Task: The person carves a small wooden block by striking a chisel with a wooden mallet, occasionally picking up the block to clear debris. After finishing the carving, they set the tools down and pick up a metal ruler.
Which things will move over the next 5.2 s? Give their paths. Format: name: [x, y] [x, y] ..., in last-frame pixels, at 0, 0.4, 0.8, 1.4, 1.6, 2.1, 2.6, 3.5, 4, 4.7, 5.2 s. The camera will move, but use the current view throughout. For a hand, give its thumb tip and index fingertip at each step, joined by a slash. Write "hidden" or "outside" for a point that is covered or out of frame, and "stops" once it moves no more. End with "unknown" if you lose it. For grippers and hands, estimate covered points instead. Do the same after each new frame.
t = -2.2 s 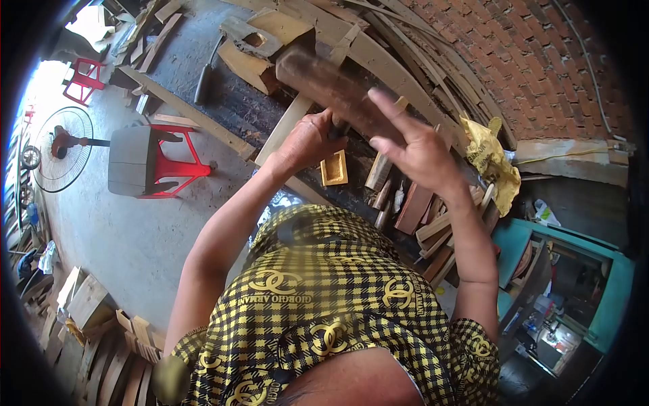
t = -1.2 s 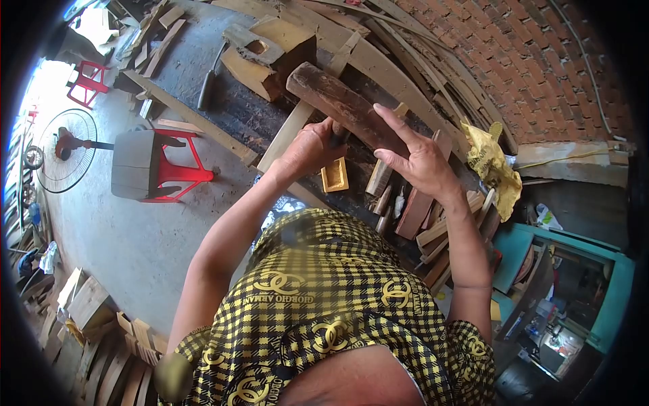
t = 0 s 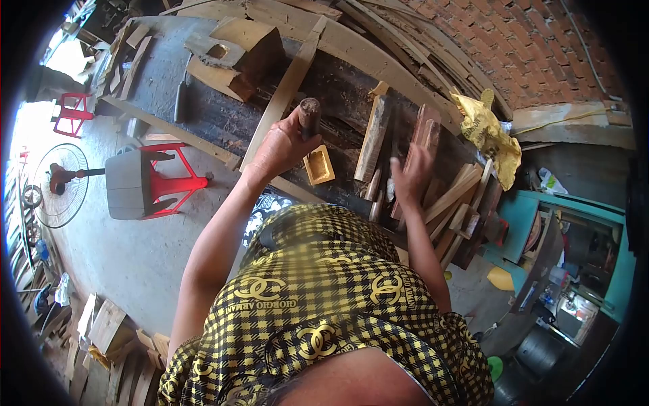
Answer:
wooden-handled chisel: [309, 126] [298, 129] [257, 145] [213, 157] [223, 161] [220, 165] [240, 162] [284, 142] [289, 136] [299, 129] [303, 125]
small hollowed yellow wooden block: [318, 164] [315, 164] [317, 162] [338, 124] [327, 145] [330, 145] [318, 166] stops
left hand: [317, 139]/[313, 117] [308, 141]/[302, 122] [253, 137]/[251, 136] [184, 164]/[182, 157] [195, 164]/[194, 158] [193, 171]/[191, 164] [229, 161]/[223, 152] [296, 147]/[291, 135] [300, 144]/[294, 131] [311, 138]/[304, 124] [313, 137]/[302, 120]
right hand: [393, 160]/[413, 146] [309, 188]/[320, 141] [314, 182]/[330, 147] [358, 122]/[334, 130] [342, 140]/[323, 146] [338, 138]/[328, 151] [317, 189]/[327, 149] [409, 190]/[430, 178] [408, 187]/[429, 178] [408, 186]/[428, 178] [413, 183]/[428, 175]

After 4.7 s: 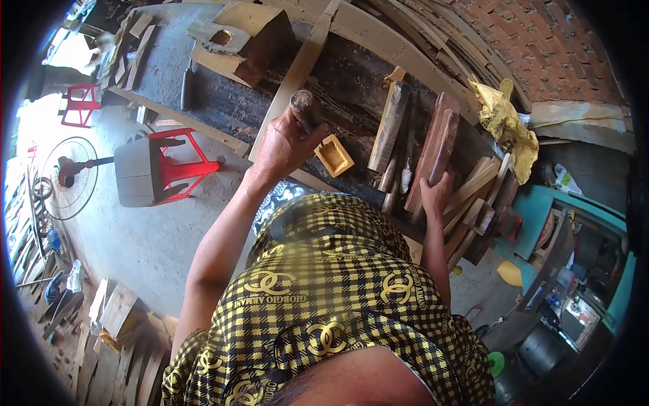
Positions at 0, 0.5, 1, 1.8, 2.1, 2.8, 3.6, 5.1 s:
dark wooden mallet bar: [441, 155] [441, 154] [431, 103] [302, 100] [276, 68] [311, 19] [288, 52] [309, 53]
left hand: [321, 130]/[314, 114] [324, 128]/[312, 109] [321, 131]/[312, 112] [320, 134]/[311, 122] [320, 124]/[309, 108] [323, 122]/[313, 113] [319, 125]/[308, 104] [331, 112]/[321, 104]
right hand: [423, 178]/[445, 170] [429, 175]/[445, 167] [417, 142]/[429, 127] [342, 122]/[346, 91] [335, 107]/[343, 69] [335, 61]/[337, 25] [335, 93]/[338, 51] [354, 84]/[351, 51]

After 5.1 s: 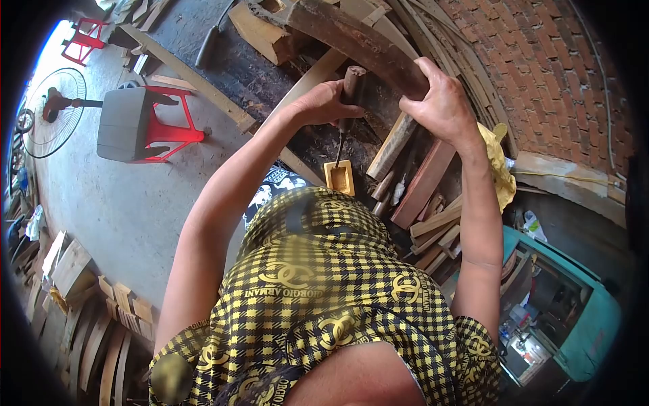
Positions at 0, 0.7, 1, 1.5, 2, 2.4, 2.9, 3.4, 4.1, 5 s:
dark wooden mallet bar: [375, 54] [413, 50] [438, 66] [372, 94] [380, 91] [388, 63] [387, 67] [438, 149] [431, 184] [431, 184]
wooden-handled chisel: [347, 112] [355, 118] [359, 120] [357, 126] [357, 124] [361, 123] [360, 124] [347, 109] [344, 107] [306, 126]
small hollowed yellow wooden block: [339, 178] [339, 178] [339, 178] [339, 178] [339, 178] [339, 178] [339, 178] [339, 178] [381, 165] [368, 166]
left hand: [365, 114]/[353, 103] [372, 126]/[362, 112] [371, 136]/[367, 117] [367, 140]/[365, 114] [367, 137]/[363, 115] [368, 139]/[365, 116] [370, 139]/[365, 123] [360, 118]/[354, 105] [357, 116]/[346, 103] [306, 113]/[298, 105]
right hand: [406, 97]/[412, 67] [420, 93]/[432, 66] [438, 103]/[452, 75] [403, 128]/[419, 105] [411, 131]/[424, 105] [415, 118]/[430, 94] [410, 122]/[434, 99] [424, 172]/[442, 163] [348, 189]/[372, 159] [334, 187]/[360, 156]

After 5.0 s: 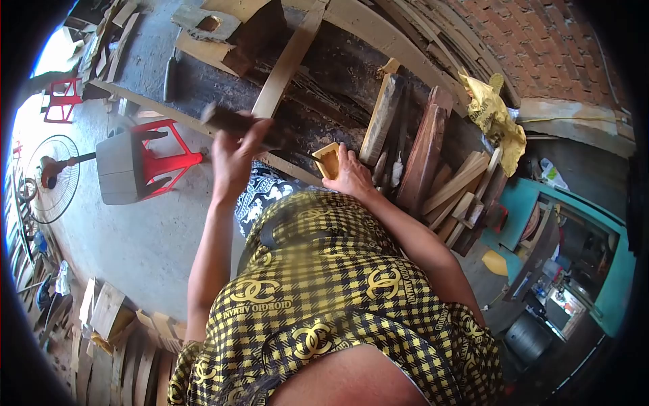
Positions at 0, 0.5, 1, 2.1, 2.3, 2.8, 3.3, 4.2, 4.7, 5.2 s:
wooden-handled chisel: [266, 135] [236, 145] [253, 143] [317, 109] [322, 111] [326, 118] [324, 110] [323, 104] [320, 102] [325, 106]
small hollowed yellow wooden block: [329, 162] [345, 122] [326, 148] stops
left hand: [260, 123]/[254, 116] [199, 142]/[195, 134] [235, 135]/[224, 122] [335, 119]/[332, 104] [339, 123]/[335, 109] [343, 127]/[339, 114] [344, 121]/[335, 108] [334, 113]/[335, 103] [333, 112]/[334, 102] [341, 116]/[339, 105]
right hand: [325, 182]/[345, 143] [363, 123]/[333, 126] [318, 168]/[336, 132] [314, 169]/[343, 130] stops

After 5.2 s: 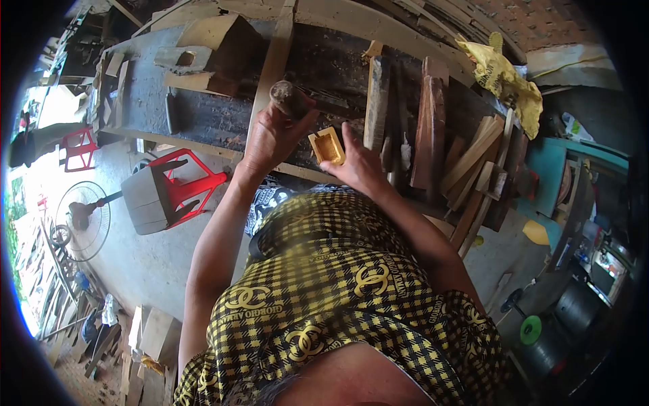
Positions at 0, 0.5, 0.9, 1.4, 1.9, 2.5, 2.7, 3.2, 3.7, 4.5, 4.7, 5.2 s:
dark wooden mallet bar: [434, 133] [437, 132] [420, 107] [297, 72] [278, 64] [290, 79] [272, 53] [268, 43] [259, 43] [287, 86] [265, 48] [324, 59]
left hand: [315, 112]/[311, 102] [318, 115]/[314, 103] [315, 117]/[308, 105] [319, 121]/[308, 100] [315, 121]/[305, 101] [315, 118]/[304, 102] [314, 122]/[301, 103] [305, 112]/[293, 101] [312, 115]/[298, 99] [314, 113]/[301, 88] [313, 118]/[301, 104] [299, 112]/[290, 101]
right hand: [326, 166]/[349, 122] [428, 139]/[447, 130] [407, 131]/[409, 112] [338, 108]/[336, 69] [334, 97]/[325, 54] [338, 95]/[328, 63] [325, 83]/[314, 41] [323, 82]/[316, 40] [321, 62]/[309, 27] [330, 98]/[320, 65] [325, 84]/[317, 45] [362, 96]/[360, 62]

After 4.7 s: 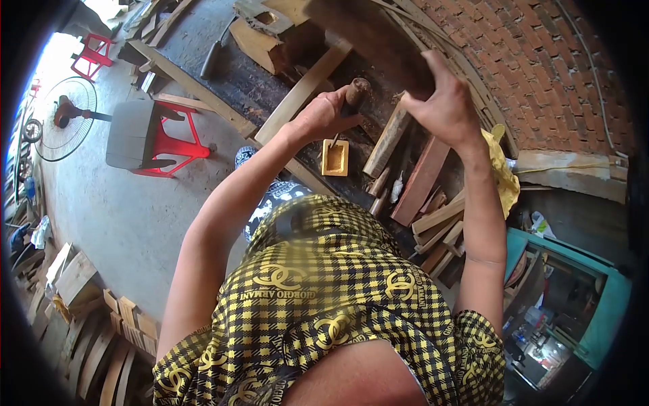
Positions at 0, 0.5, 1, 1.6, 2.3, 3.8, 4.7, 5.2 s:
dark wooden mallet bar: [385, 46] [407, 79] [419, 90] [417, 97] [416, 98] [407, 37] [391, 54] [379, 69]
right hand: [404, 95]/[414, 67] [417, 118]/[426, 95] [424, 126]/[433, 106] [422, 135]/[428, 112] [421, 137]/[427, 115] [419, 74]/[430, 49] [414, 92]/[421, 67] [403, 99]/[408, 71]

